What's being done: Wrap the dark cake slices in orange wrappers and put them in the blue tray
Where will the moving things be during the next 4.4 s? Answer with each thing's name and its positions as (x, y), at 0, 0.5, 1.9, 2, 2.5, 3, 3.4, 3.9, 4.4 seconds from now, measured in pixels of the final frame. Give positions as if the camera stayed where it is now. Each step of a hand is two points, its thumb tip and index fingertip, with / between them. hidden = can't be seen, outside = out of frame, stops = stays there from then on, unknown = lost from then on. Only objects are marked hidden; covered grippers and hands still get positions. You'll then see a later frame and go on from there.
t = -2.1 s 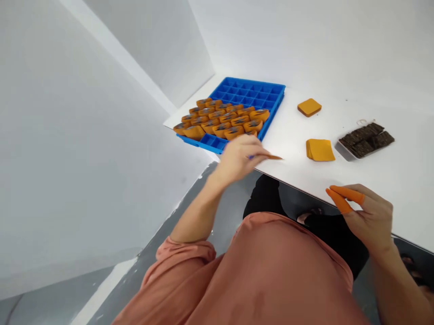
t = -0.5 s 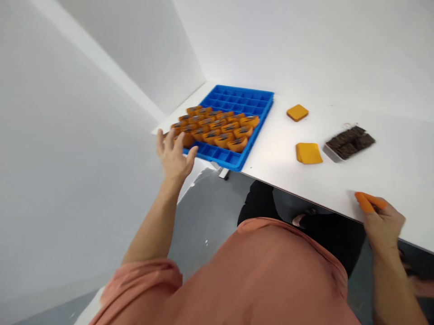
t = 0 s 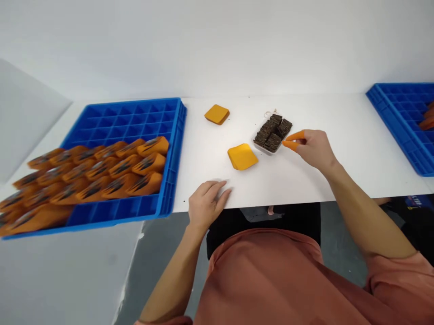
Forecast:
orange wrapper: (243, 156) (243, 156) (243, 156) (243, 156) (244, 155) (242, 148) (246, 132) (256, 133) (254, 135)
dark cake slice: hidden hidden (285, 128) (287, 128) (303, 141) (289, 139) (278, 127) (275, 136) (268, 126)
left hand: (229, 189)/(228, 183) (225, 190)/(226, 187) (227, 189)/(226, 187) (227, 188)/(225, 185) (246, 166)/(244, 163) (235, 149)/(235, 152) (252, 135)/(235, 143) (257, 137)/(256, 142) (254, 140)/(244, 148)
right hand: (284, 143)/(284, 142) (275, 139)/(276, 141) (291, 132)/(293, 129) (291, 134)/(294, 130) (305, 143)/(310, 141) (294, 142)/(299, 138) (281, 126)/(288, 123) (276, 132)/(279, 133) (275, 127)/(282, 124)

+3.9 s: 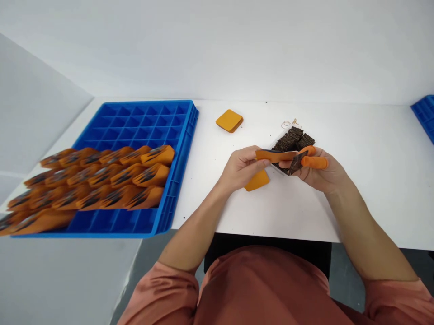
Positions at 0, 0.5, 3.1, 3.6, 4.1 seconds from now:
orange wrapper: (274, 156) (270, 155) (48, 219) (50, 220) (44, 225)
dark cake slice: (298, 162) (291, 154) hidden hidden hidden
left hand: (274, 162)/(272, 165) (269, 160)/(256, 168) (17, 226)/(35, 213) (24, 229)/(38, 217) (73, 228)/(39, 214)
right hand: (300, 160)/(301, 158) (300, 156)/(311, 155) (320, 238)/(312, 216) unknown

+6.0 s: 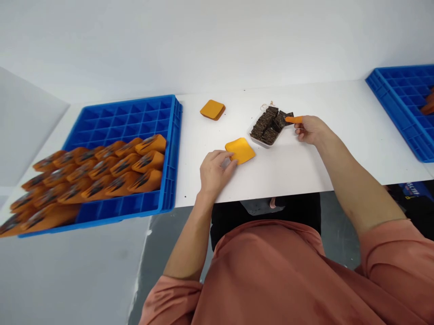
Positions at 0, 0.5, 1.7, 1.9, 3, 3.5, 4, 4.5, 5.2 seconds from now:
orange wrapper: (240, 151) (241, 148) (242, 165) (248, 171) (250, 183) (250, 181) (251, 184) (250, 186) (241, 195)
dark cake slice: (287, 118) (299, 128) (284, 172) (275, 179) (288, 183) (261, 191) (254, 184) (251, 183) hidden
left hand: (234, 160)/(234, 156) (240, 159)/(240, 157) (241, 171)/(236, 166) (248, 178)/(243, 170) (250, 191)/(251, 185) (255, 186)/(243, 195) (251, 186)/(249, 189) (241, 188)/(241, 184) (233, 197)/(235, 195)
right hand: (288, 123)/(294, 120) (297, 130)/(303, 134) (286, 172)/(286, 169) (281, 178)/(279, 175) (282, 177)/(273, 181) (275, 190)/(277, 189) (263, 184)/(259, 182) (262, 186)/(260, 189) (262, 192)/(256, 192)

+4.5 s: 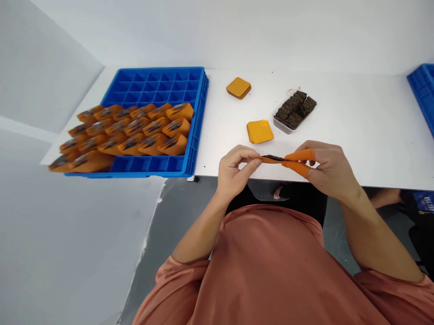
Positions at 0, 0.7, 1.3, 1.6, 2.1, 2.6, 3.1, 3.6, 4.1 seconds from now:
orange wrapper: (273, 160) (263, 167) (88, 162) (88, 161) (92, 162) (93, 162) (99, 161) (92, 162) (92, 162)
left hand: (263, 161)/(262, 158) (255, 168)/(256, 167) (69, 164)/(80, 160) (68, 169)/(76, 164) (69, 168)/(80, 165) (82, 163)/(90, 163) (95, 165)/(103, 162) (114, 170)/(78, 160) (119, 167)/(89, 156)
right hand: (285, 161)/(281, 164) (282, 169)/(276, 168) (295, 177)/(295, 174) (299, 179)/(298, 173) (298, 179)/(297, 173) (298, 180)/(296, 173) (299, 181)/(296, 174) (295, 181)/(293, 174) (291, 178)/(291, 176)

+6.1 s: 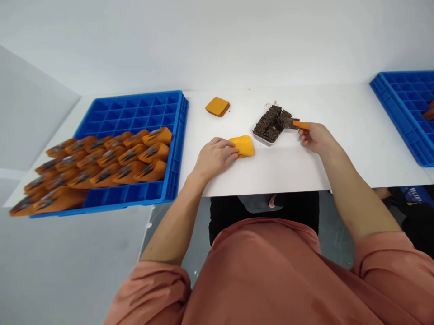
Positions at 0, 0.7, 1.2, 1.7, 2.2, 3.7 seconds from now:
orange wrapper: (243, 145) (239, 165) (236, 178) (235, 183) (235, 177) (239, 185)
dark cake slice: (291, 124) (279, 145) (266, 177) (279, 162) (247, 175) (246, 179)
left hand: (238, 155)/(239, 154) (240, 167)/(233, 170) (241, 177)/(240, 174) (243, 185)/(235, 190) (241, 178)/(235, 186) (236, 183)/(236, 181)
right hand: (293, 125)/(297, 126) (282, 145)/(295, 146) (268, 177)/(272, 173) (280, 167)/(287, 168) (259, 174)/(256, 179) (258, 179)/(251, 178)

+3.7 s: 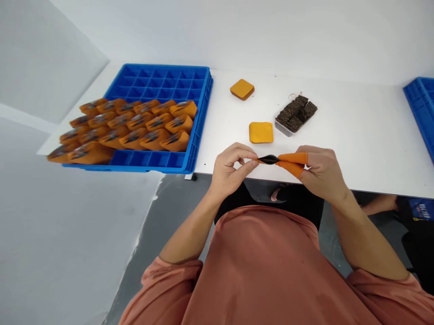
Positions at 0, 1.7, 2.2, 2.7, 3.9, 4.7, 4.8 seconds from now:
orange wrapper: (269, 160) (36, 152) (92, 153) (107, 155) (113, 149) stops
left hand: (259, 162)/(259, 160) (21, 161)/(26, 161) (69, 159)/(76, 157) (92, 160)/(103, 157) (243, 166)/(246, 166) (239, 173)/(242, 173) (239, 173)/(242, 174)
right hand: (281, 160)/(273, 160) (289, 179)/(283, 174) (283, 179)/(283, 174) (289, 180)/(285, 178) (293, 120)/(294, 123) (293, 119)/(294, 123) (295, 117)/(295, 122)

